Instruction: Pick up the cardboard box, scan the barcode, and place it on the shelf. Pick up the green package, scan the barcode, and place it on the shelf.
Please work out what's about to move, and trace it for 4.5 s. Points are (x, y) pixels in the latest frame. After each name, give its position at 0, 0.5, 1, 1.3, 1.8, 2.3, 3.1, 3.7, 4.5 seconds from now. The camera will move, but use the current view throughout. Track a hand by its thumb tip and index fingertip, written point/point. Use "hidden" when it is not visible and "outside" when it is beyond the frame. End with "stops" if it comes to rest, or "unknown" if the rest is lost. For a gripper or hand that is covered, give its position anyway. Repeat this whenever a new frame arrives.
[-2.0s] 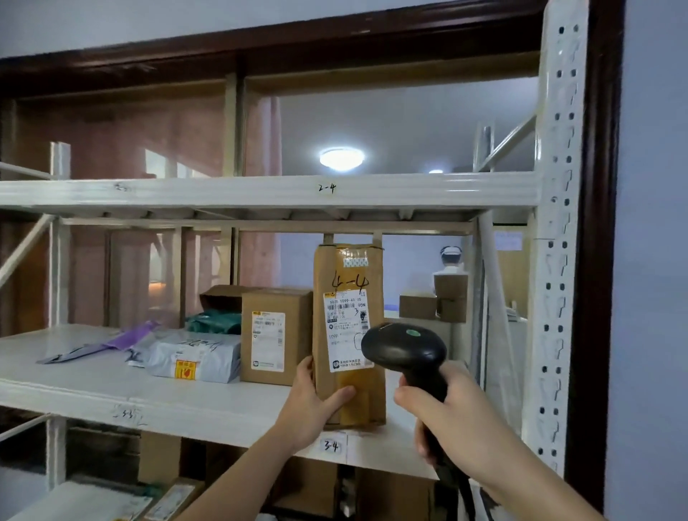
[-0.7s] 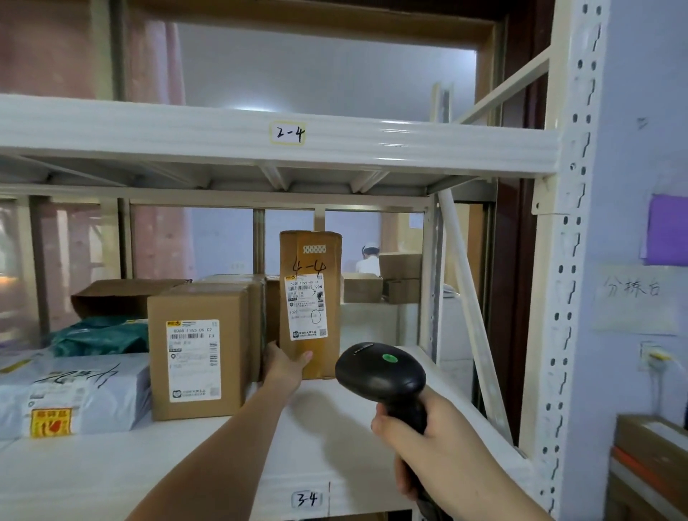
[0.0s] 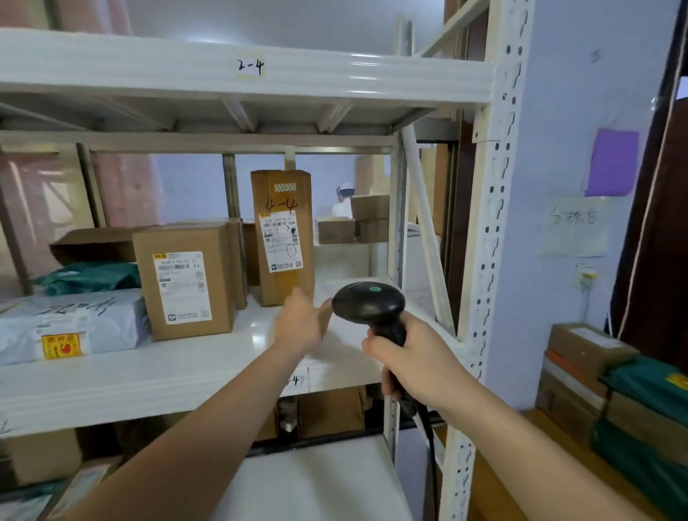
black barcode scanner: (376, 317) (670, 417) outside outside outside outside outside outside outside
green package with yellow sticker marked 3-2: (654, 387) (654, 387) (654, 387) (654, 387) (654, 387) (654, 387) (667, 398) (657, 395) (651, 402)
left hand: (332, 303)/(315, 294) (608, 418)/(580, 419) outside outside outside/(684, 395) outside/(652, 395) (674, 389)/(657, 398) (651, 388)/(648, 388) (649, 399)/(647, 401)
right hand: (368, 340)/(368, 335) (649, 440)/(654, 435) outside outside outside outside outside outside outside

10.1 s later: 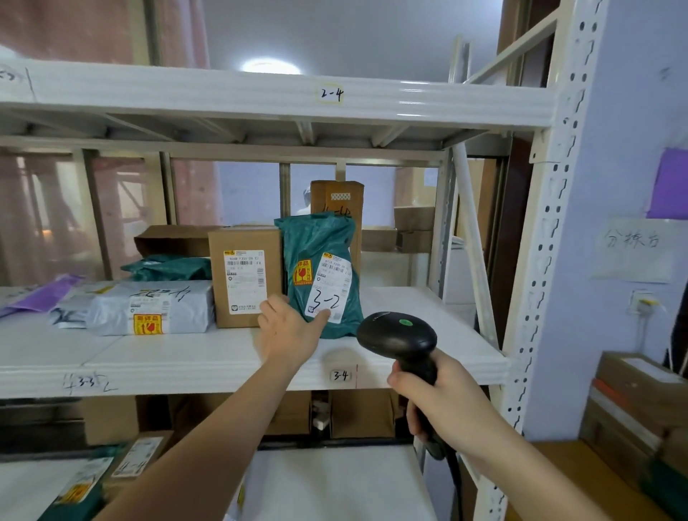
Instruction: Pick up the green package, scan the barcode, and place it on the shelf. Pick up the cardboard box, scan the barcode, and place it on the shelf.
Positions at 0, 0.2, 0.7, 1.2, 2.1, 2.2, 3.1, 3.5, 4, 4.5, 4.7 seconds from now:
black barcode scanner: (404, 348) (414, 366) (590, 488) outside outside outside outside outside outside outside outside
left hand: (327, 310)/(283, 303) (332, 314)/(297, 306) (520, 450)/(557, 457) outside outside outside outside/(687, 435) outside/(666, 444) outside/(671, 447) outside/(674, 458) outside
right hand: (393, 375)/(396, 375) (400, 393)/(403, 394) outside outside outside outside outside outside outside outside outside

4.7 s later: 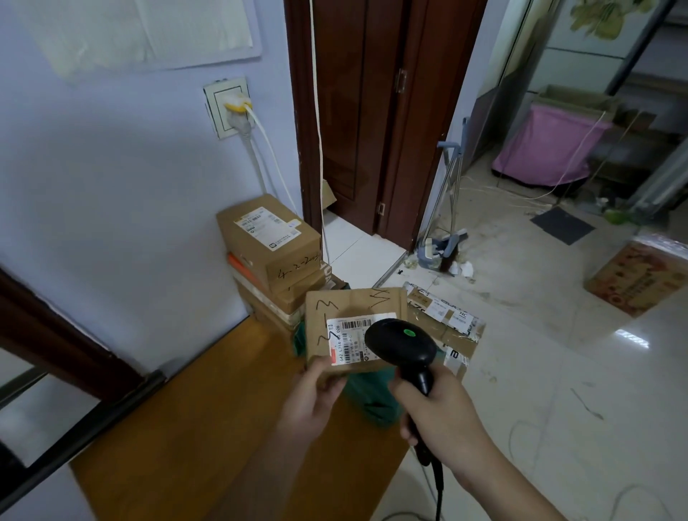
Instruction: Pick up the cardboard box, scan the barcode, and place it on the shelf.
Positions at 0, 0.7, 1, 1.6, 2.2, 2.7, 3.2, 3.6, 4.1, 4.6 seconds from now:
black barcode scanner: (406, 354) (398, 394) (390, 408) (398, 421) (377, 425) outside hidden hidden hidden hidden
small cardboard box marked 3-3: (355, 330) (361, 349) (364, 366) (362, 386) (334, 395) outside hidden hidden hidden hidden
left hand: (335, 365)/(334, 354) (321, 368)/(318, 356) (318, 346)/(313, 334) (319, 351)/(304, 330) (301, 343)/(288, 328) (203, 442)/(222, 418) unknown
right hand: (391, 382)/(393, 370) (397, 431)/(393, 415) (388, 449)/(390, 447) (391, 461)/(392, 457) (369, 466)/(369, 458) outside unknown

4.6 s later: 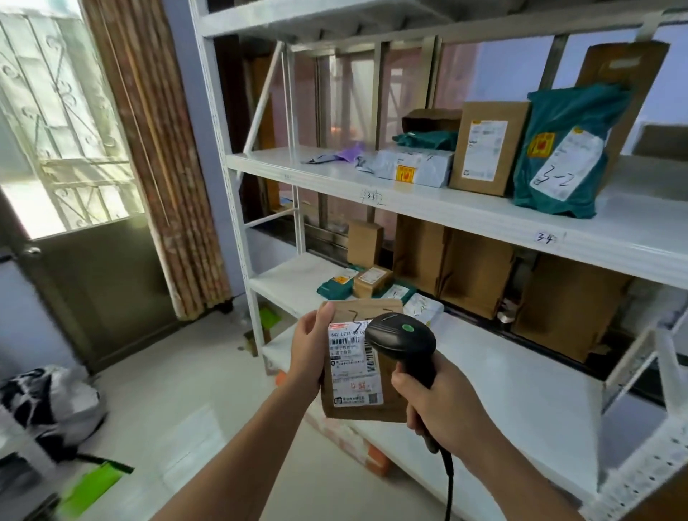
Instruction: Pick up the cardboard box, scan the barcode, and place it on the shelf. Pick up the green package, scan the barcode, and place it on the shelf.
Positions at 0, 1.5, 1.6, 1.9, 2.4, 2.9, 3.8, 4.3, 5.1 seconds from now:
black barcode scanner: (405, 347) (301, 231) (302, 227) (306, 223) (303, 233) (302, 245) (317, 239) (376, 322) outside
small cardboard box marked 3-3: (362, 361) (283, 228) (286, 221) (287, 218) (291, 233) (299, 237) (282, 212) hidden hidden
left hand: (339, 302)/(330, 316) (286, 228)/(291, 235) (290, 225)/(294, 231) (297, 224)/(300, 228) (309, 237)/(308, 252) (321, 246)/(321, 259) (338, 269)/(350, 267) (423, 360)/(451, 359) outside
right hand: (396, 370)/(396, 369) (295, 240)/(296, 239) (296, 236)/(297, 235) (299, 230)/(300, 230) (296, 238)/(297, 239) (295, 249)/(302, 243) (306, 247)/(308, 245) (359, 328)/(363, 323) outside

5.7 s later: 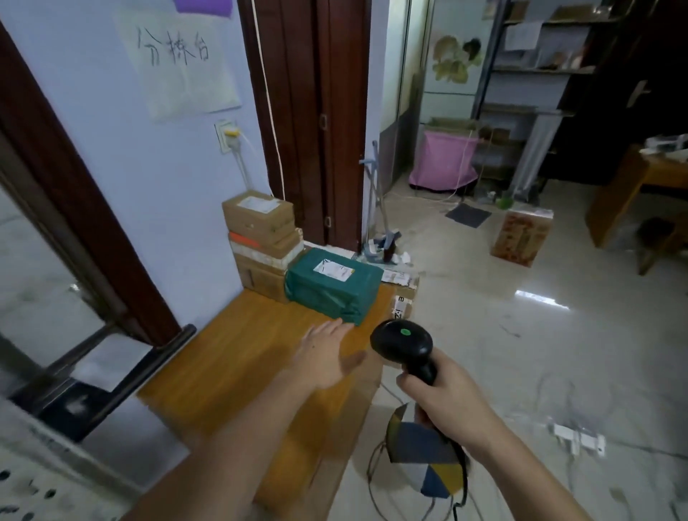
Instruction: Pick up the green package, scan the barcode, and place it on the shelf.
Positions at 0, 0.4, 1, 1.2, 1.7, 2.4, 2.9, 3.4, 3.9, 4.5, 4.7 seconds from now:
black barcode scanner: (406, 349) (379, 276) (378, 243) (377, 241) (375, 244) (364, 261) (368, 262) (362, 277) (363, 263) (342, 263) (348, 262)
boxy green package with white label: (333, 284) (333, 284) (333, 284) (333, 284) (332, 279) (338, 274) (339, 270) (330, 282) (316, 288) stops
left hand: (372, 348)/(351, 319) (358, 285)/(341, 267) (347, 269)/(317, 270) (340, 268)/(308, 285) (330, 271)/(328, 295) (325, 275)/(321, 291) (325, 269)/(320, 281) (316, 277)/(307, 297) (297, 288)/(296, 304) (285, 288)/(273, 292) (291, 290)/(285, 297)
right hand: (402, 378)/(398, 362) (379, 296)/(376, 285) (376, 257)/(375, 250) (375, 253)/(374, 248) (374, 253)/(373, 249) (366, 271)/(366, 268) (370, 275)/(371, 272) (365, 292)/(365, 290) (363, 282)/(366, 286) (343, 282)/(343, 283) (349, 282)/(346, 283)

